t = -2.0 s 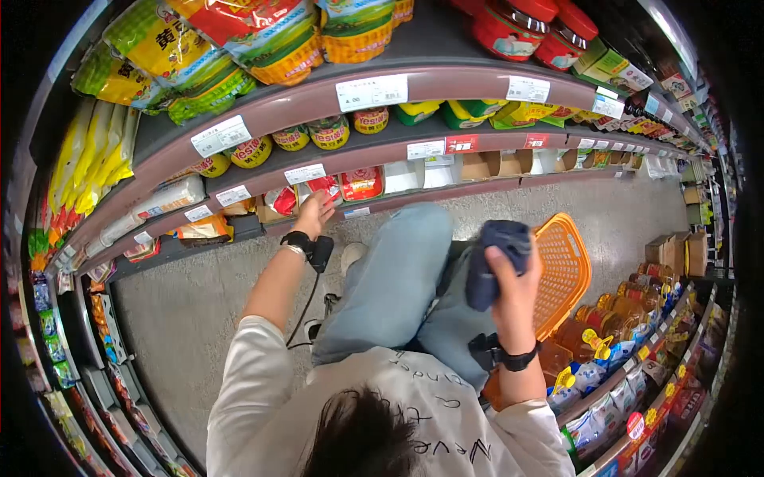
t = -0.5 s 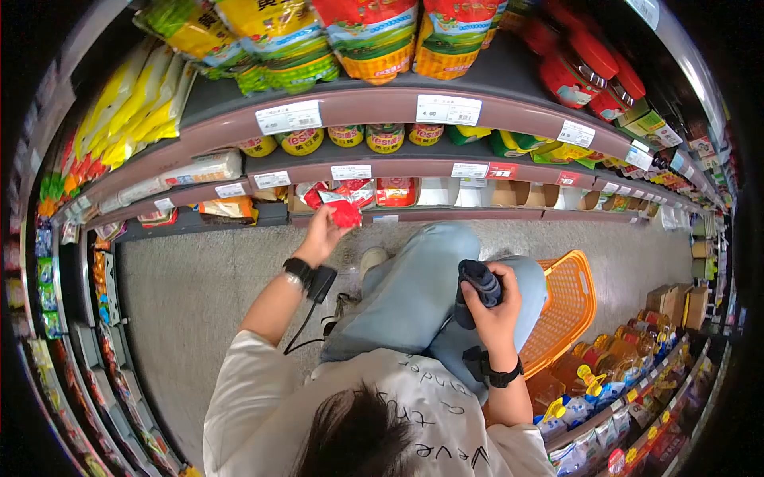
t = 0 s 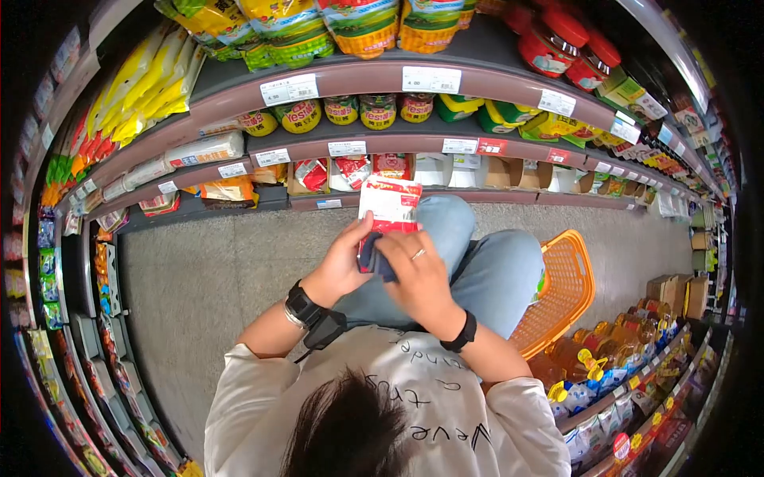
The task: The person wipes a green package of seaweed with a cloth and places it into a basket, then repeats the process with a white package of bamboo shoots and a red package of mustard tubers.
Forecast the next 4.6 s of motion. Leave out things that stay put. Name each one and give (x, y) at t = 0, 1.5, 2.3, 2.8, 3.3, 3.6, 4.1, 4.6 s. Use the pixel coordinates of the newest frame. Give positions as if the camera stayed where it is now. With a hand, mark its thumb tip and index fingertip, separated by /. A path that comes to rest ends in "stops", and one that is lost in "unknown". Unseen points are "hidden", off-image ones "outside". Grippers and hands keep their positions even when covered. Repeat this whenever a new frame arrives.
dark blue cloth: (376, 255) (445, 233) (468, 258) (496, 272) (459, 262) (443, 271) (460, 256) (468, 258)
red and white mustard tuber packet: (389, 212) (414, 240) (435, 229) (427, 213) (436, 223) (441, 221) (437, 234) (446, 265)
left hand: (366, 211)/(396, 210) (402, 219)/(434, 227) (423, 209)/(453, 206) (428, 216)/(433, 199) (433, 214)/(454, 209) (434, 217)/(458, 217) (430, 212)/(463, 223) (446, 223)/(476, 244)
right hand: (395, 274)/(384, 242) (442, 245)/(453, 217) (457, 263)/(475, 241) (484, 276)/(503, 255) (458, 274)/(471, 246) (446, 279)/(453, 256) (458, 268)/(469, 243) (471, 270)/(477, 243)

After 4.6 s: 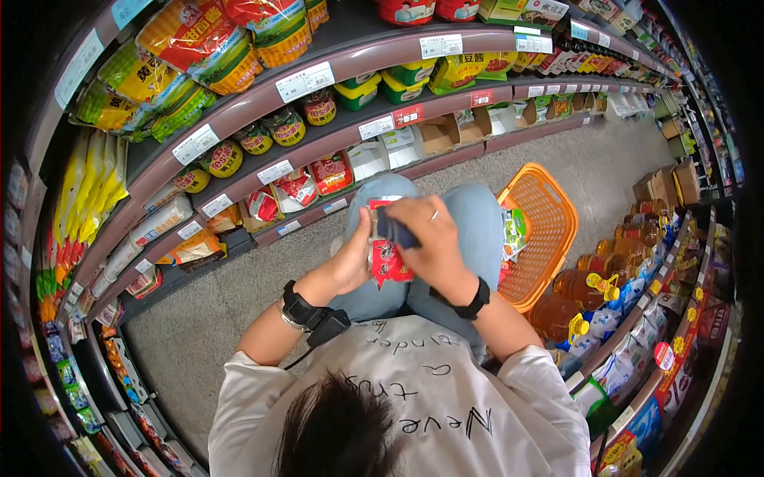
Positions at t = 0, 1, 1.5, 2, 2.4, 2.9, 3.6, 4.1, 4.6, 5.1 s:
dark blue cloth: (394, 229) (429, 223) (473, 230) (520, 247) (547, 255) (522, 239) (491, 198) (347, 195) (366, 184) (369, 157)
red and white mustard tuber packet: (388, 243) (397, 239) (411, 212) (479, 217) (538, 238) (501, 219) hidden hidden hidden hidden
left hand: (359, 204)/(407, 213) (385, 212)/(410, 208) (400, 185)/(438, 178) (487, 198)/(490, 193) (409, 166)/(413, 157) (333, 175)/(338, 169) (294, 210)/(300, 206) (292, 180)/(293, 181) (286, 171)/(287, 172) (285, 172)/(285, 173)
right hand: (405, 239)/(392, 211) (430, 233)/(434, 205) (469, 238)/(484, 216) (503, 244)/(511, 235) (543, 246)/(546, 249) (516, 231)/(522, 238) (476, 192)/(487, 179) (341, 203)/(342, 180) (359, 187)/(366, 171) (363, 163)/(368, 144)

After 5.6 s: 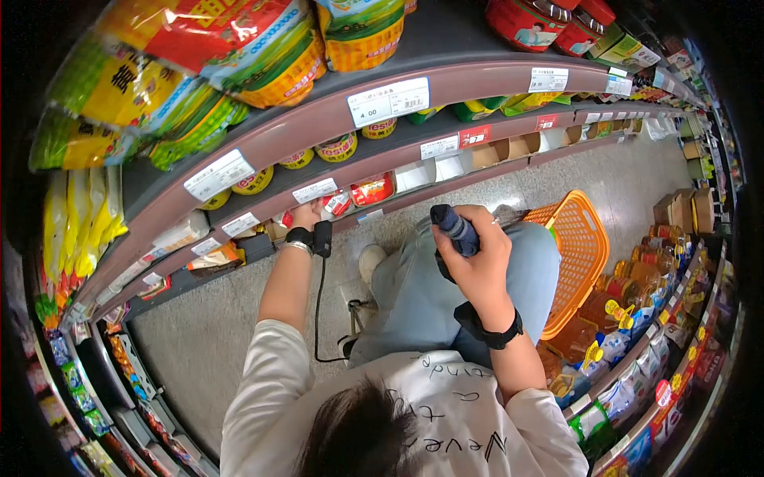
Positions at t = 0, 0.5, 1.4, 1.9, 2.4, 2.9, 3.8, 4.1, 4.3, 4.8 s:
dark blue cloth: (455, 231) (438, 292) (444, 314) (496, 300) (501, 299) (455, 332) (492, 308) (528, 294) (519, 295) (510, 301)
red and white mustard tuber packet: hidden (331, 264) (453, 275) (462, 258) (469, 267) (491, 277) (516, 255) (506, 260) (507, 275) (490, 286)
left hand: (305, 188)/(306, 189) (304, 247)/(329, 237) (429, 249)/(452, 209) (420, 238)/(466, 218) (447, 270)/(482, 239) (489, 273)/(515, 257) (467, 259)/(494, 260) (490, 269)/(489, 241) (492, 273)/(494, 241) (485, 278)/(482, 275)
right hand: (442, 236)/(454, 217) (422, 291)/(436, 276) (447, 321)/(454, 304) (484, 299)/(508, 283) (485, 299)/(509, 283) (457, 329)/(473, 316) (478, 309)/(502, 292) (517, 292)/(548, 274) (509, 294)/(537, 276) (496, 304)/(521, 284)

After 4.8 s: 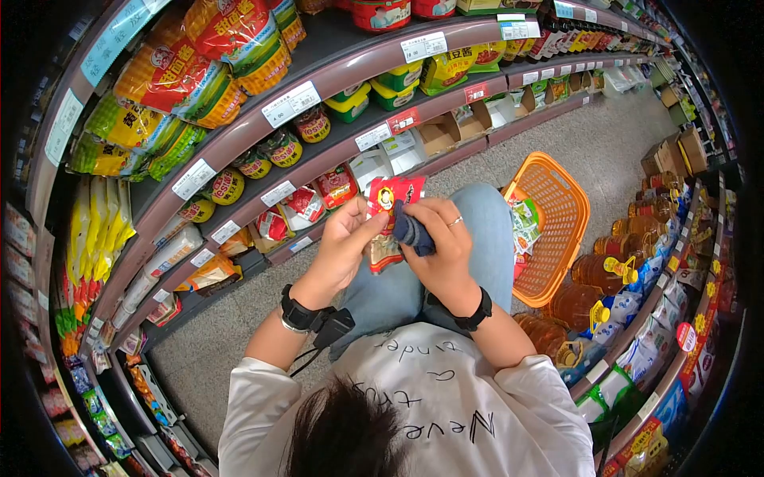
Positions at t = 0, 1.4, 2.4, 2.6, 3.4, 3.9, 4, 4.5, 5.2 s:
dark blue cloth: (413, 230) (396, 247) (425, 241) (428, 242) (426, 244) (433, 230) (397, 256) (420, 238) (429, 228)
red and white mustard tuber packet: (390, 219) (393, 221) (402, 226) (400, 225) (402, 223) (399, 211) (403, 204) (393, 195) (397, 193)
left hand: (380, 211)/(381, 211) (365, 197)/(385, 197) (402, 221)/(404, 204) (401, 218)/(402, 202) (393, 211)/(403, 201) (391, 205)/(404, 204) (394, 205)/(405, 202) (401, 202)/(402, 188) (390, 198)/(409, 188)
right hand: (408, 239)/(409, 207) (400, 258)/(394, 230) (423, 250)/(423, 220) (424, 251)/(425, 222) (414, 244)/(423, 225) (432, 240)/(433, 208) (413, 268)/(399, 238) (426, 249)/(425, 217) (424, 244)/(426, 212)

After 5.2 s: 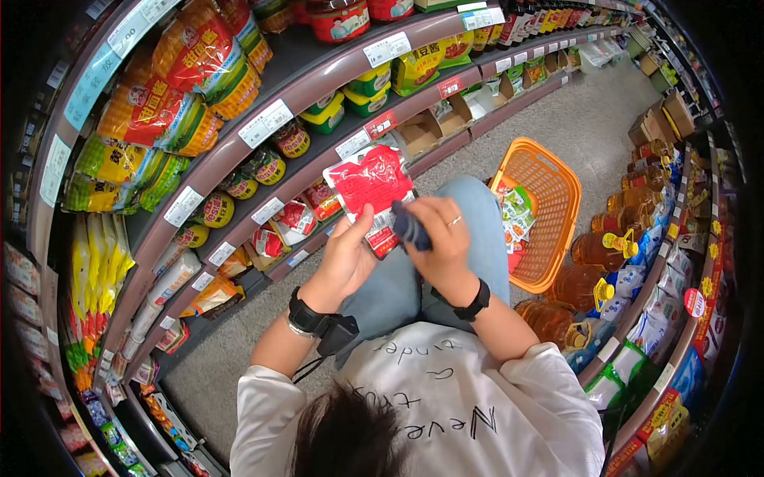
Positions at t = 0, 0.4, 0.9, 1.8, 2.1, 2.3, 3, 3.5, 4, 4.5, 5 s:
dark blue cloth: (409, 227) (411, 220) (394, 237) (423, 228) (453, 212) (434, 241) (527, 221) (522, 190) (380, 188) (360, 222) (391, 226)
red and white mustard tuber packet: (374, 197) (387, 209) (408, 210) (383, 217) (384, 227) (393, 227) hidden hidden hidden hidden hidden
red and white mustard tuber packet: hidden hidden hidden hidden hidden hidden hidden hidden hidden (277, 236) (328, 202)
left hand: (367, 203)/(385, 191) (371, 211)/(399, 205) (403, 255)/(405, 218) (359, 204)/(385, 191) (366, 215)/(386, 202) (380, 221)/(394, 206) (296, 237)/(302, 233) (275, 210)/(280, 208) (274, 209)/(276, 207) (274, 245)/(278, 238) (296, 231)/(312, 208)
right hand: (408, 243)/(403, 212) (409, 231)/(410, 200) (401, 243)/(393, 213) (426, 237)/(423, 208) (434, 205)/(453, 188) (395, 253)/(410, 225) (515, 217)/(531, 215) (507, 187)/(524, 182) (366, 199)/(373, 176) (345, 229)/(351, 208) (369, 221)/(381, 213)

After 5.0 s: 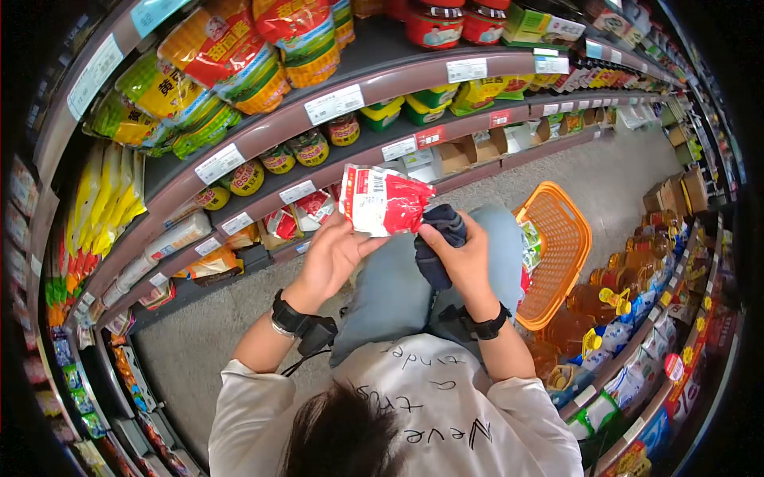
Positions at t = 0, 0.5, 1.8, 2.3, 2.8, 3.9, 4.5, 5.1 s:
dark blue cloth: (439, 238) (474, 252) (471, 242) (473, 241) (471, 243) (476, 238) (429, 256) (457, 240)
red and white mustard tuber packet: (384, 200) (418, 249) (425, 256) (425, 256) (423, 259) (426, 253) (432, 218) (436, 225)
left hand: (346, 221)/(366, 202) (408, 257)/(415, 230) (425, 246)/(433, 240) (433, 254)/(438, 246) (434, 257)/(439, 246) (429, 260)/(441, 248) (410, 206)/(445, 210) (419, 212)/(446, 214)
right hand: (421, 229)/(431, 224) (454, 252)/(467, 241) (452, 239)/(462, 231) (452, 236)/(463, 230) (451, 238)/(462, 231) (456, 230)/(467, 226) (434, 264)/(439, 236) (452, 250)/(465, 221)

